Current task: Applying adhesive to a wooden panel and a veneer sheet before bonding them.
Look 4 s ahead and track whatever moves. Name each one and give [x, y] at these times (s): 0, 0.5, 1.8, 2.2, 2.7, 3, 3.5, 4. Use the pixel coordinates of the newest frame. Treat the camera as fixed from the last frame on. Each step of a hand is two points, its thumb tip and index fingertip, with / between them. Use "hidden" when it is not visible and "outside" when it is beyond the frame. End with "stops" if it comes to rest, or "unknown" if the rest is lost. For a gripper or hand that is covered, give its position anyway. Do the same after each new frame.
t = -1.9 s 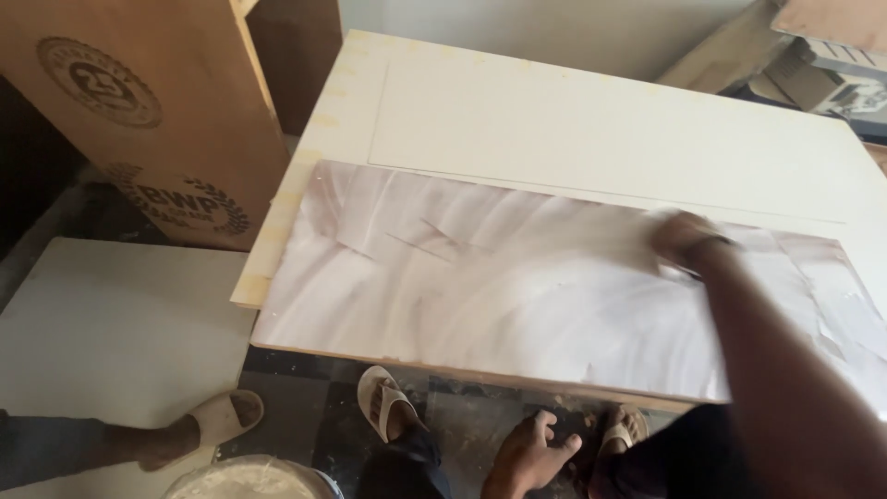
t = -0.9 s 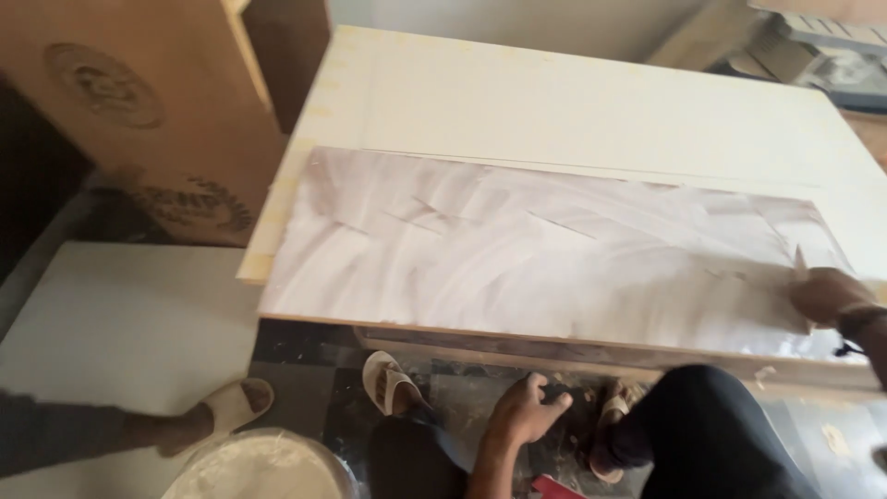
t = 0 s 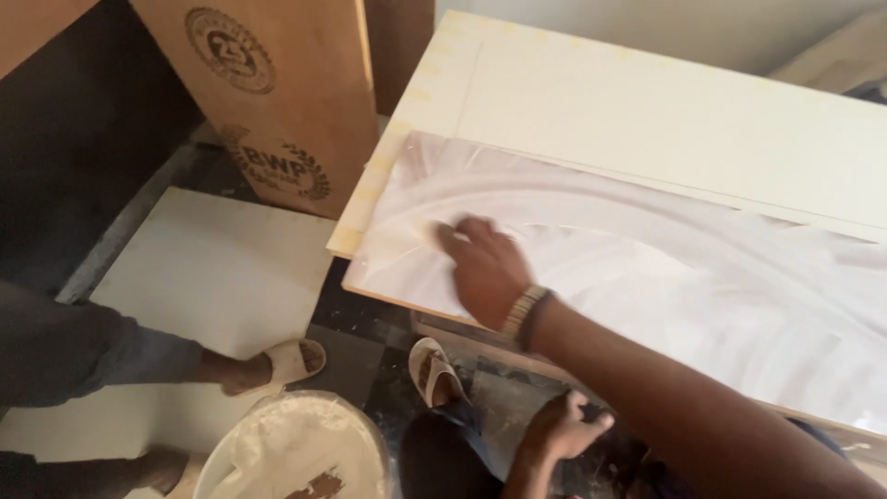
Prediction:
flat white glue spreader: [438, 236] [872, 314] hidden [359, 364] [598, 337] [719, 323] outside [491, 382]
left hand: [608, 417]/[581, 397] [614, 437]/[580, 417] [611, 433]/[576, 413] [601, 423]/[568, 404] [612, 432]/[575, 414] [597, 434]/[563, 411] [594, 436]/[558, 418] [548, 417]/[520, 403]
right hand: [459, 281]/[435, 241] [848, 345]/[852, 342] [710, 267]/[718, 282] [413, 389]/[419, 369] [821, 296]/[829, 304] [505, 330]/[504, 300] [869, 319]/[869, 313] [579, 414]/[555, 379]

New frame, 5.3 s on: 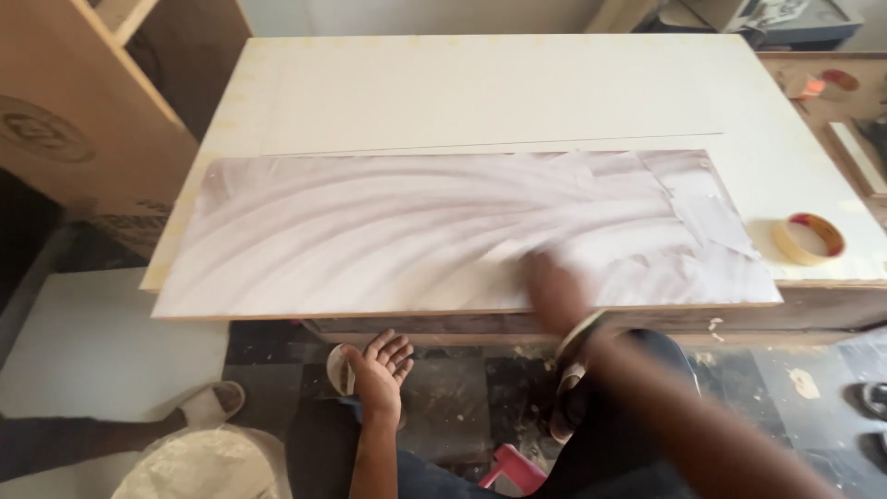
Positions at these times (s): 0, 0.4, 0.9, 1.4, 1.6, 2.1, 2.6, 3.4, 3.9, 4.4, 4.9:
flat white glue spreader: hidden [674, 197] [659, 220] [694, 230] [655, 294] [696, 319] [771, 355] [804, 373] [715, 245] [578, 206] [552, 132]
left hand: [343, 349]/[393, 334] [367, 344]/[410, 341] [378, 345]/[414, 343] [387, 340]/[423, 341] [390, 338]/[426, 340] [400, 336]/[433, 341] [408, 337]/[436, 345] [428, 334]/[446, 346] [429, 335]/[444, 339] [409, 338]/[434, 342] [429, 357]/[435, 361]
right hand: [546, 296]/[544, 282] [675, 216]/[671, 208] [665, 245]/[651, 229] [702, 255]/[686, 242] [684, 311]/[676, 304] [731, 320]/[705, 311] [806, 363]/[765, 334] [840, 387]/[805, 358] [739, 247]/[728, 223] [586, 201]/[591, 188] [561, 136]/[566, 139]

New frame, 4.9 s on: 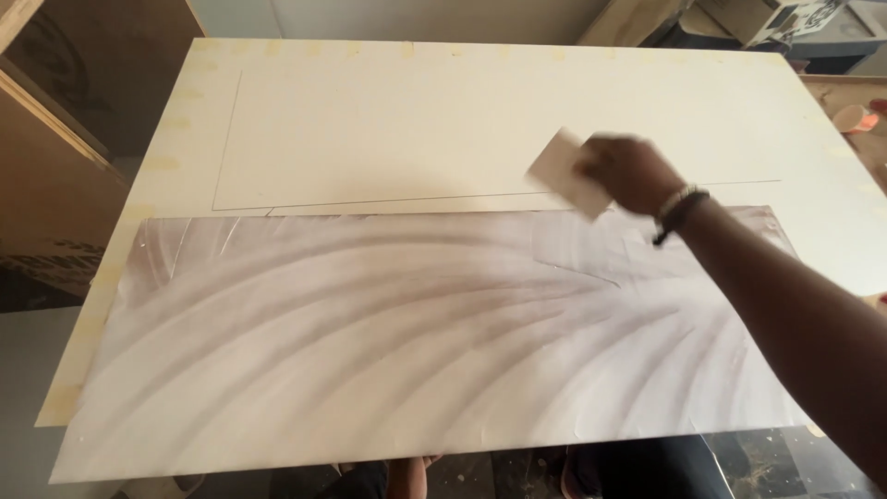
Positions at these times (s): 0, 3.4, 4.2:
flat white glue spreader: [568, 173] [754, 278] [823, 330]
right hand: [580, 180]/[584, 182] [768, 268]/[771, 277] [829, 324]/[840, 340]

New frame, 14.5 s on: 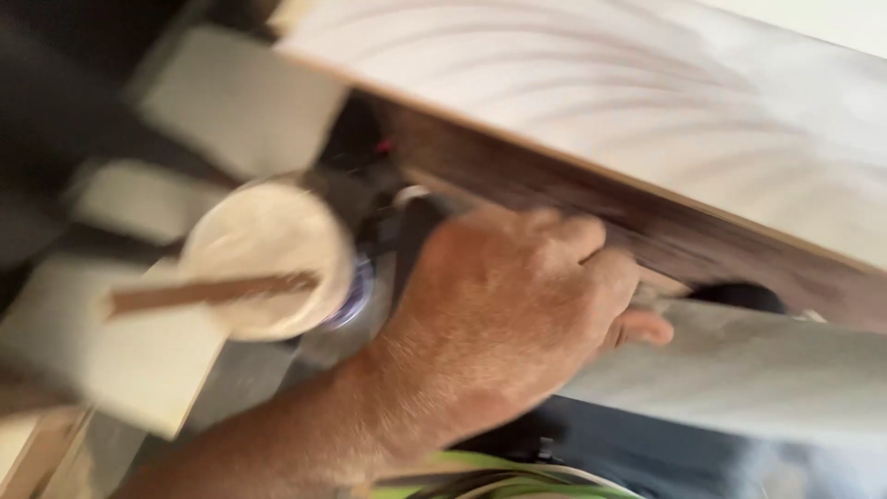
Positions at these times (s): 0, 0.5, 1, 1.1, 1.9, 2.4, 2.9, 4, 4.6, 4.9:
grey veneer sheet: [741, 377] outside outside outside outside outside outside outside outside outside

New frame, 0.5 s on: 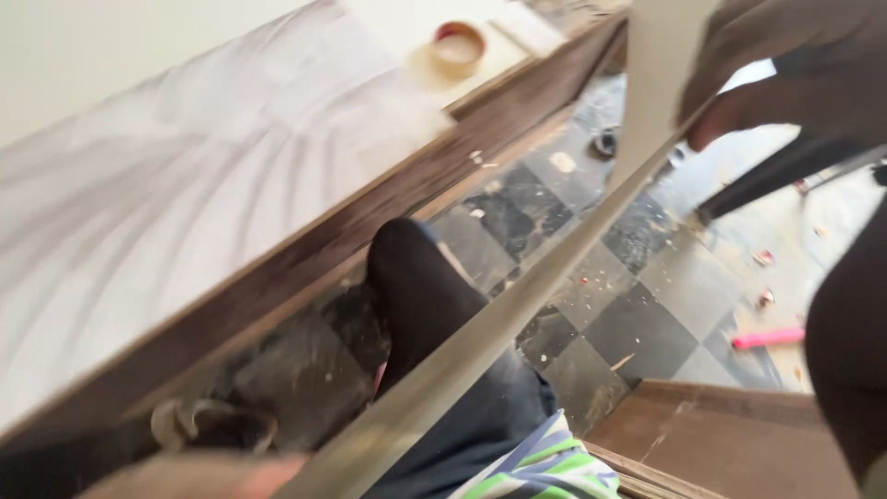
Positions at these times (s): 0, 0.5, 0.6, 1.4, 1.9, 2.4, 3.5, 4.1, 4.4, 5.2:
grey veneer sheet: [547, 270] [581, 311] [560, 302] [476, 260] [602, 236] [595, 236] [544, 211] [538, 221] [532, 222] [561, 211]
right hand: [716, 144]/[705, 127] [658, 209]/[655, 198] [631, 202]/[629, 180] [498, 320]/[475, 217] [654, 309]/[638, 188] [640, 279]/[657, 168] [531, 349]/[547, 223] [532, 348]/[527, 238] [543, 337]/[523, 239] [654, 81]/[617, 121]

